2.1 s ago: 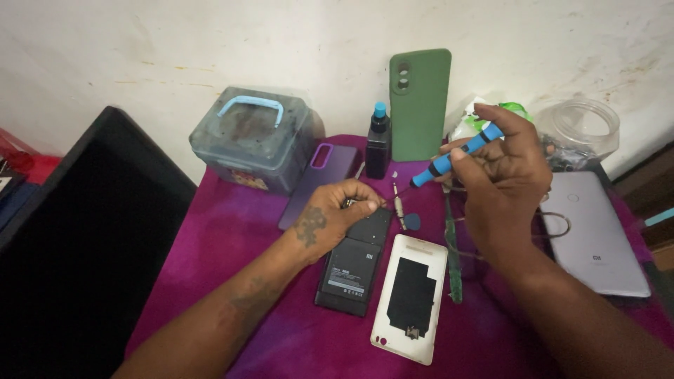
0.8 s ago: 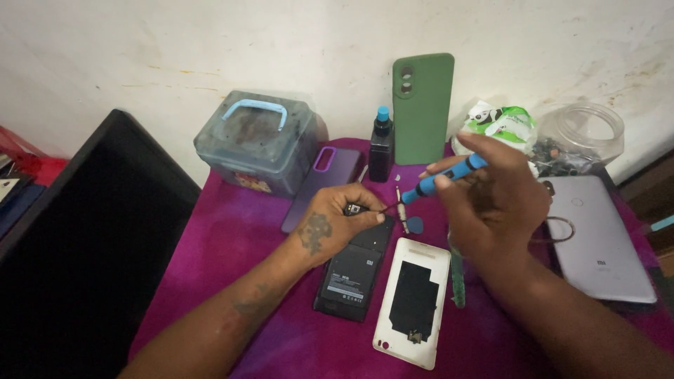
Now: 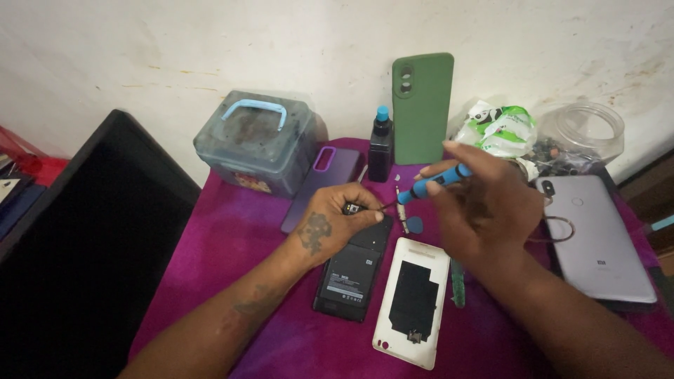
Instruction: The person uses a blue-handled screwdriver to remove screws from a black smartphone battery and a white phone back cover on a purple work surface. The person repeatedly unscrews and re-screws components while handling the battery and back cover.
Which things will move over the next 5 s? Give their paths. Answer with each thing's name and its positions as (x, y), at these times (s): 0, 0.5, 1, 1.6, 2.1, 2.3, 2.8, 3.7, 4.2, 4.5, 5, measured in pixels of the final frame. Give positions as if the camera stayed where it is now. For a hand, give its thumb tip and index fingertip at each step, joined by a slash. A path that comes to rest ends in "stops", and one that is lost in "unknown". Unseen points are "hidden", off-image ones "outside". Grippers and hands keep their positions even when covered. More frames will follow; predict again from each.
blue-handled screwdriver: (430, 186) (429, 186) (428, 185) (430, 184) (428, 184) (425, 183) (418, 184) (428, 181) (441, 169) (457, 154) (468, 152)
black smartphone with exposed battery: (352, 264) (352, 265) (352, 265) (352, 264) (352, 264) (351, 264) (351, 263) (352, 263) (352, 266) (357, 263) (363, 240)
left hand: (385, 214)/(379, 212) (385, 214)/(379, 212) (384, 214)/(377, 211) (384, 214)/(377, 212) (382, 213)/(375, 212) (383, 213)/(375, 212) (382, 212)/(375, 212) (384, 213)/(376, 213) (374, 239)/(377, 187) (373, 234)/(370, 187) (374, 215)/(363, 191)
right hand: (430, 177)/(449, 151) (428, 178)/(448, 149) (428, 178)/(446, 149) (430, 174)/(449, 151) (430, 176)/(448, 142) (426, 178)/(450, 138) (419, 180)/(441, 140) (430, 177)/(453, 134) (450, 159)/(481, 109) (469, 147)/(502, 90) (480, 144)/(528, 81)

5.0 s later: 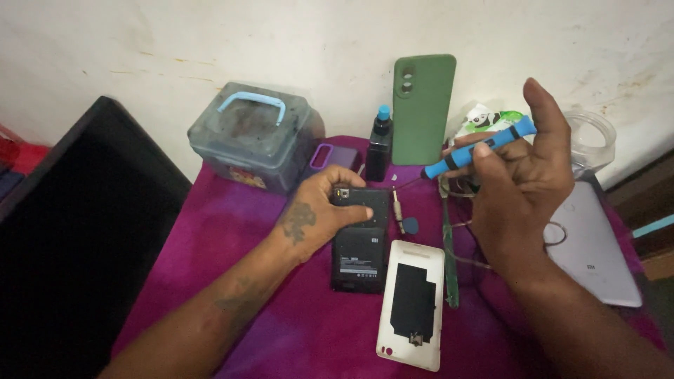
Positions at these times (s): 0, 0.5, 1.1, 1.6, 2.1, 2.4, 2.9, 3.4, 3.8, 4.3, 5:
blue-handled screwdriver: (469, 154) (473, 154) (461, 172) (448, 184) (444, 184) (441, 184) (437, 185) stops
left hand: (371, 214)/(361, 190) (374, 210)/(362, 207) (368, 201)/(357, 190) (365, 200)/(352, 187) (365, 200)/(354, 187) (365, 201)/(354, 187) (366, 201)/(356, 188) (366, 201)/(355, 190) (366, 201)/(355, 189) stops
right hand: (482, 146)/(531, 86) (485, 146)/(538, 87) (474, 162)/(521, 114) (457, 181)/(492, 141) (451, 184)/(484, 147) (448, 184)/(480, 148) (444, 184)/(472, 151) (443, 183)/(468, 152) (442, 184)/(465, 157) (439, 186)/(461, 160) (445, 186)/(467, 158)

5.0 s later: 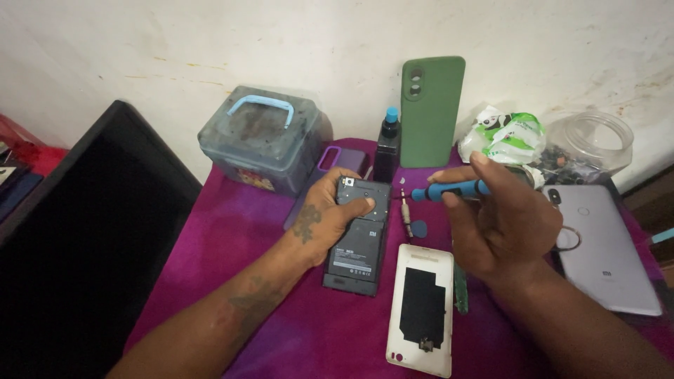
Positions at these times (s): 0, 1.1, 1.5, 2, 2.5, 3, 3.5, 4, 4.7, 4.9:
blue-handled screwdriver: (443, 192) (472, 169) (463, 177) (460, 180) (459, 181) (464, 177) (457, 178) stops
black smartphone with exposed battery: (358, 236) (361, 242) (364, 247) (364, 251) (363, 252) (368, 253) (368, 254) (368, 250) stops
left hand: (372, 203)/(360, 186) (370, 205)/(378, 204) (379, 201)/(379, 205) (382, 205)/(381, 213) (381, 204)/(382, 210) (378, 201)/(379, 206) (376, 196)/(379, 205) (375, 193)/(379, 203) (370, 189)/(373, 196) (370, 187)/(371, 194)
right hand: (452, 188)/(475, 160) (491, 158)/(527, 108) (474, 169)/(510, 122) (472, 169)/(505, 127) (470, 171)/(503, 129) (476, 170)/(521, 121) (468, 173)/(496, 140) (470, 171)/(494, 143) (462, 172)/(487, 151) (465, 168)/(492, 148)

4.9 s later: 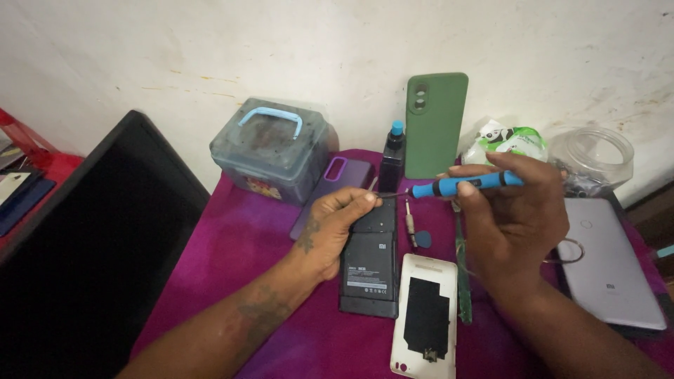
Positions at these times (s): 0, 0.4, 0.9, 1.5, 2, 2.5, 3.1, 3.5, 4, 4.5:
blue-handled screwdriver: (457, 186) (460, 183) (458, 182) (471, 179) (456, 195) (451, 196) (442, 200) (422, 203) (414, 204) (411, 203)
black smartphone with exposed battery: (370, 255) (371, 256) (370, 256) (365, 244) (360, 241) (360, 241) (361, 242) (364, 245) (363, 243) (361, 238)
left hand: (374, 198)/(375, 204) (375, 198)/(378, 203) (373, 199)/(380, 204) (375, 207)/(376, 189) (371, 206)/(350, 148) stops
right hand: (466, 181)/(492, 161) (468, 177)/(496, 155) (468, 176)/(493, 152) (485, 168)/(516, 139) (461, 191)/(487, 168) (454, 193)/(476, 170) (449, 195)/(462, 173) (431, 204)/(429, 174) (419, 202)/(417, 183) (425, 206)/(411, 190)

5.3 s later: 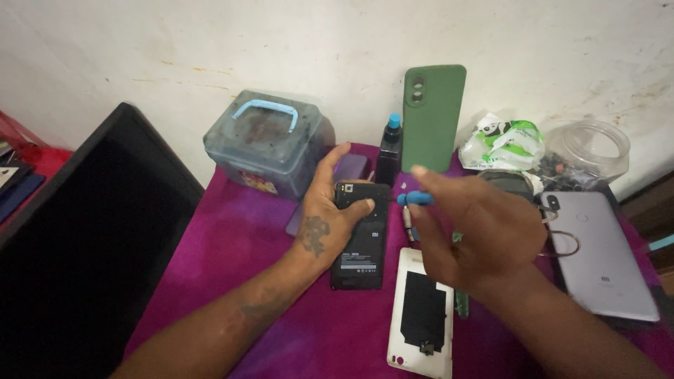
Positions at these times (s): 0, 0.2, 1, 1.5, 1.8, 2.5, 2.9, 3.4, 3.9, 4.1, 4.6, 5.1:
blue-handled screwdriver: (416, 198) (413, 199) (409, 201) (453, 185) (440, 214) (430, 220) (431, 219) (452, 173) stops
left hand: (373, 204)/(348, 146) (373, 203)/(350, 145) (375, 203)/(351, 146) (370, 200)/(349, 145) (370, 206)/(351, 152) (369, 206)/(354, 146) (370, 207)/(364, 154) (373, 206)/(381, 182) (380, 207)/(386, 198) (389, 219)/(388, 201) (389, 220)/(387, 204) (386, 215)/(384, 207)
right hand: (415, 202)/(418, 173) (421, 201)/(417, 179) (420, 202)/(412, 186) (463, 169)/(480, 135) (440, 199)/(430, 174) (433, 211)/(420, 183) (427, 208)/(420, 176) (467, 155)/(471, 130) (466, 159)/(471, 133) (466, 158)/(472, 134) (463, 159)/(470, 133) (468, 158)/(479, 132)

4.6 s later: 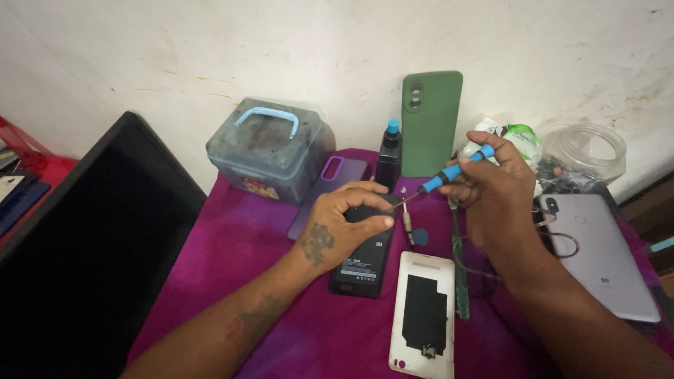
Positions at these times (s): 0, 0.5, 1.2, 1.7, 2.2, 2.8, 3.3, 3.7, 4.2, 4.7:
blue-handled screwdriver: (450, 174) (453, 173) (458, 172) (466, 174) (463, 173) (460, 175) (461, 176) (462, 175) (459, 178) (442, 192)
left hand: (392, 222)/(390, 206) (389, 217)/(387, 209) (382, 205)/(384, 210) (377, 200)/(384, 212) (379, 204)/(384, 213) (376, 202)/(379, 220) (376, 205)/(382, 218) (377, 205)/(383, 219) (375, 201)/(381, 217) (368, 195)/(375, 210)
right hand: (465, 161)/(471, 135) (470, 159)/(480, 134) (472, 157)/(485, 131) (481, 162)/(496, 130) (478, 162)/(496, 131) (476, 164)/(493, 131) (478, 163)/(496, 134) (477, 163)/(495, 136) (473, 168)/(494, 147) (449, 187)/(470, 178)

